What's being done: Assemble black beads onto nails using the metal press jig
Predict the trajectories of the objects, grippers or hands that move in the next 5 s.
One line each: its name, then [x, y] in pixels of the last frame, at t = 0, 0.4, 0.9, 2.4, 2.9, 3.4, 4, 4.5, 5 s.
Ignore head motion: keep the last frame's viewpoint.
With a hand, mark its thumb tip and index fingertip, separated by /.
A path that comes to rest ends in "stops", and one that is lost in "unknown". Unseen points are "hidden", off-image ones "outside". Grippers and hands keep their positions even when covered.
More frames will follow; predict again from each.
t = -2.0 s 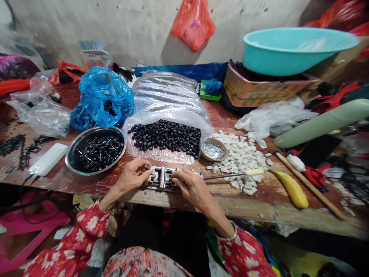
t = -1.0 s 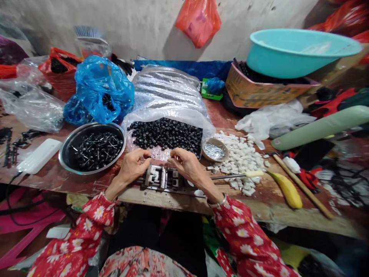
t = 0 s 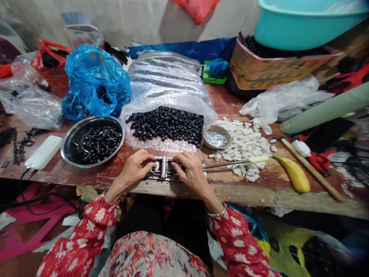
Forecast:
left hand: [154, 162]/[156, 161] [155, 161]/[157, 160] [155, 163]/[158, 160] [153, 166]/[155, 157] [154, 166]/[155, 157] [158, 161]/[161, 156] [149, 163]/[151, 160] [149, 164]/[150, 161] [156, 171]/[157, 166]
right hand: [173, 162]/[173, 164] [174, 162]/[173, 165] [172, 161]/[174, 165] [219, 135]/[214, 138] [227, 132]/[224, 135] [191, 155]/[190, 160] [172, 160]/[169, 162] [174, 163]/[170, 165] [176, 169]/[172, 169]

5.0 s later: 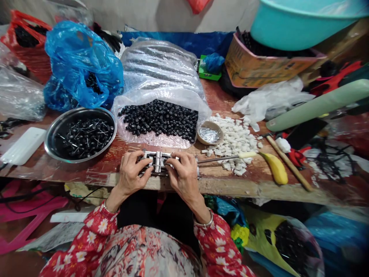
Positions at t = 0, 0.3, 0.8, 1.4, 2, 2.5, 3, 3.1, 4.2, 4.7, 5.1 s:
metal press lever with cream handle: [225, 158] [226, 158] [218, 198] [217, 202] [206, 210] [201, 208] [190, 211] [186, 212] [221, 184] [228, 179] [229, 179]
left hand: [150, 166]/[151, 161] [148, 166]/[148, 159] [151, 166]/[152, 157] [161, 164]/[163, 165] [156, 163]/[156, 157] [153, 169]/[151, 152] [154, 173]/[152, 150] [154, 173]/[151, 150] [152, 168]/[152, 168] [144, 155]/[145, 155] [106, 130]/[107, 129]
right hand: [169, 164]/[166, 164] [210, 158]/[210, 154] [224, 207]/[216, 195] [221, 207]/[208, 201] [210, 216]/[199, 213] [206, 219]/[196, 216] [191, 223]/[184, 221] [186, 223]/[179, 221] [229, 192]/[220, 183] [215, 177]/[209, 167] [211, 174]/[209, 167]

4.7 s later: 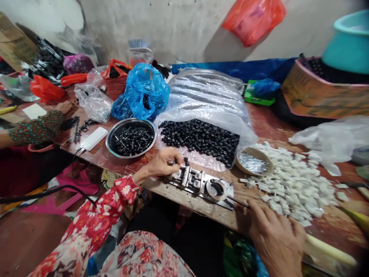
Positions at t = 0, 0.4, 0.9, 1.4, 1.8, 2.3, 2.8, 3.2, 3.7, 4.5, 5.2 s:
metal press lever with cream handle: [277, 223] [279, 223] [274, 194] [278, 194] stops
left hand: [177, 164]/[178, 165] [148, 136]/[149, 136] [177, 144]/[177, 142] [176, 152]/[179, 149] [178, 166]/[181, 164] [180, 171]/[183, 170] [176, 174]/[182, 173] [177, 174]/[181, 172] [177, 174]/[181, 173] [183, 142]/[183, 139] [179, 167]/[186, 167]
right hand: [257, 213]/[249, 199] [251, 207]/[249, 199] [229, 181]/[225, 181] [192, 150]/[190, 149] [200, 156]/[198, 156] [203, 182]/[199, 179] [198, 182]/[195, 182] [198, 182]/[196, 184] [197, 183]/[194, 187] [198, 149]/[194, 148] [206, 171]/[200, 170]

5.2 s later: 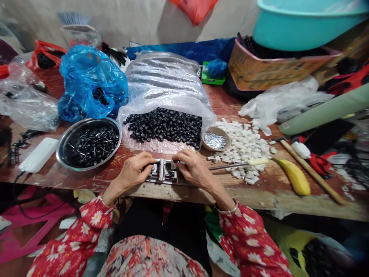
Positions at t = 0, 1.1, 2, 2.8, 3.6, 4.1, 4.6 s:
right hand: [177, 161]/[172, 162] [170, 165]/[168, 167] [202, 147]/[197, 148] [218, 136]/[213, 137] [170, 162]/[167, 166] [163, 165]/[163, 167] [176, 168]/[172, 167]

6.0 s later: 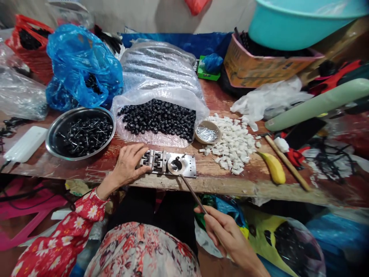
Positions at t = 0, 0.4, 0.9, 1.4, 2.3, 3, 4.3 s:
metal press lever with cream handle: [199, 204] [189, 207] [177, 211] [208, 201] [225, 162] [224, 156] [224, 156]
left hand: [150, 167]/[149, 148] [153, 171]/[149, 151] [152, 169]/[149, 150] [147, 165]/[149, 163] [102, 131]/[99, 127] [143, 132]/[143, 134] [146, 164]/[148, 162]
right hand: [204, 212]/[194, 209] [189, 217]/[182, 215] [175, 218]/[170, 218] [211, 207]/[207, 200] [202, 164]/[199, 159] [154, 131]/[154, 131] [163, 163]/[164, 167]

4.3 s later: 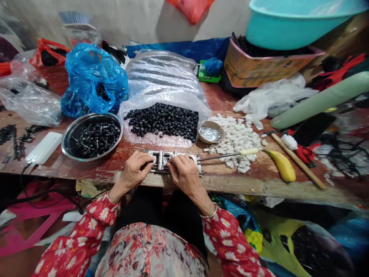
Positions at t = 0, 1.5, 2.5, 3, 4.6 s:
left hand: [152, 163]/[154, 161] [155, 133]/[155, 134] [153, 154]/[156, 153] [152, 154]/[156, 152] [151, 157]/[156, 155]
right hand: [169, 163]/[170, 166] [161, 135]/[159, 135] [168, 155]/[168, 158] [170, 154]/[167, 155] [207, 141]/[209, 145]

